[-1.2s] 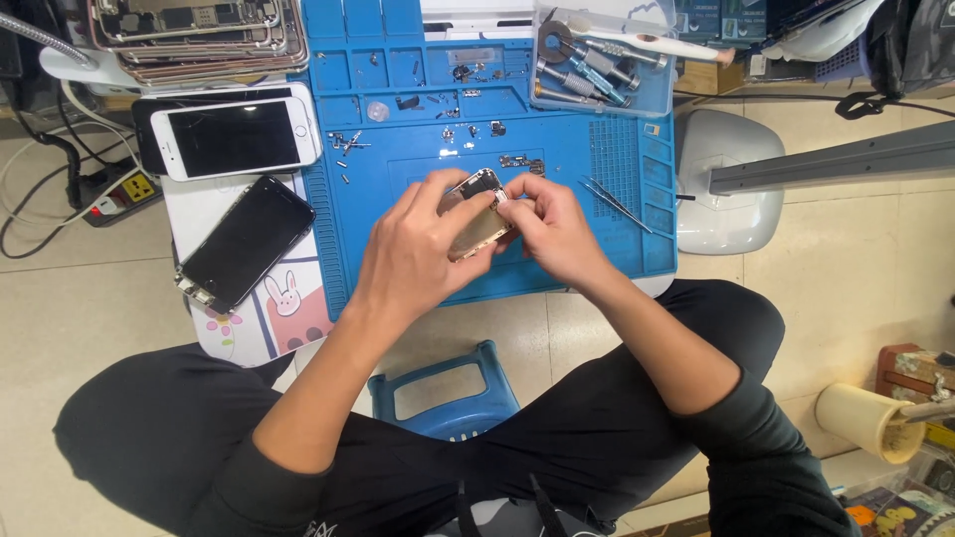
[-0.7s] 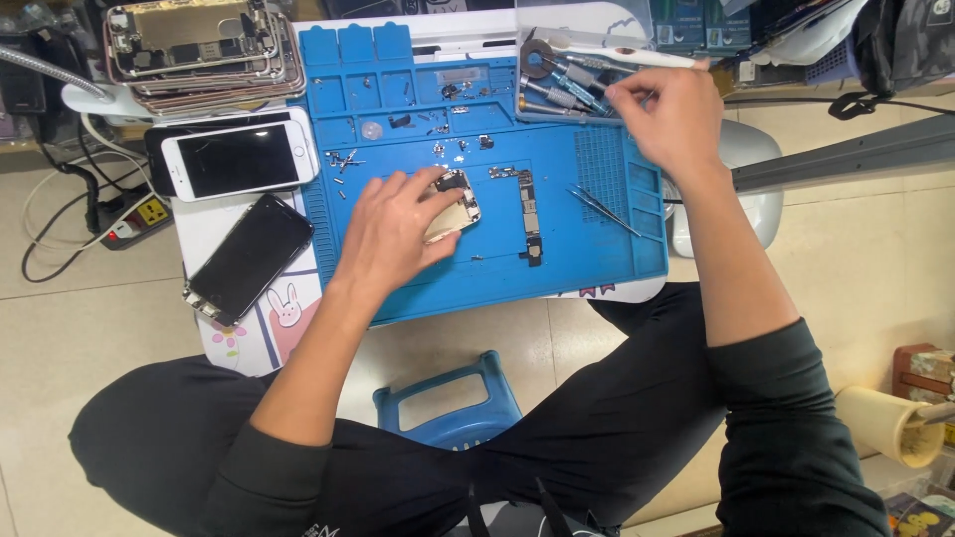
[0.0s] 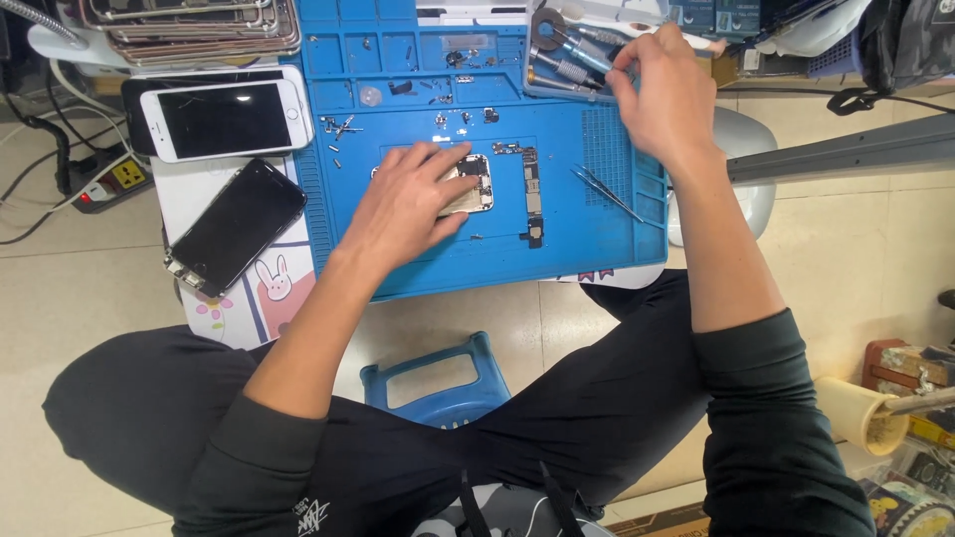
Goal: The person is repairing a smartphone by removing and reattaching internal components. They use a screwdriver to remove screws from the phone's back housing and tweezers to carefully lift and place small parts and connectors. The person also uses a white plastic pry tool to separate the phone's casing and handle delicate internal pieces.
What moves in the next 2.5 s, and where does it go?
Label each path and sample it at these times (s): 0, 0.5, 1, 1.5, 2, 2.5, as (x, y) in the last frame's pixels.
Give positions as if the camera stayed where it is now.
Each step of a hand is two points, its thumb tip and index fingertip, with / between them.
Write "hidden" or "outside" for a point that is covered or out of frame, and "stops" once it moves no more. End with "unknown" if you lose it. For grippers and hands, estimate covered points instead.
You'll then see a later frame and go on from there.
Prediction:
blue precision screwdriver: (588, 57) (586, 68) (560, 129) (526, 205) stops
left hand: (460, 214)/(473, 181) (455, 220)/(453, 212) (433, 223)/(431, 226) (469, 249)/(467, 257) (474, 245)/(473, 254) (465, 244)/(468, 256)

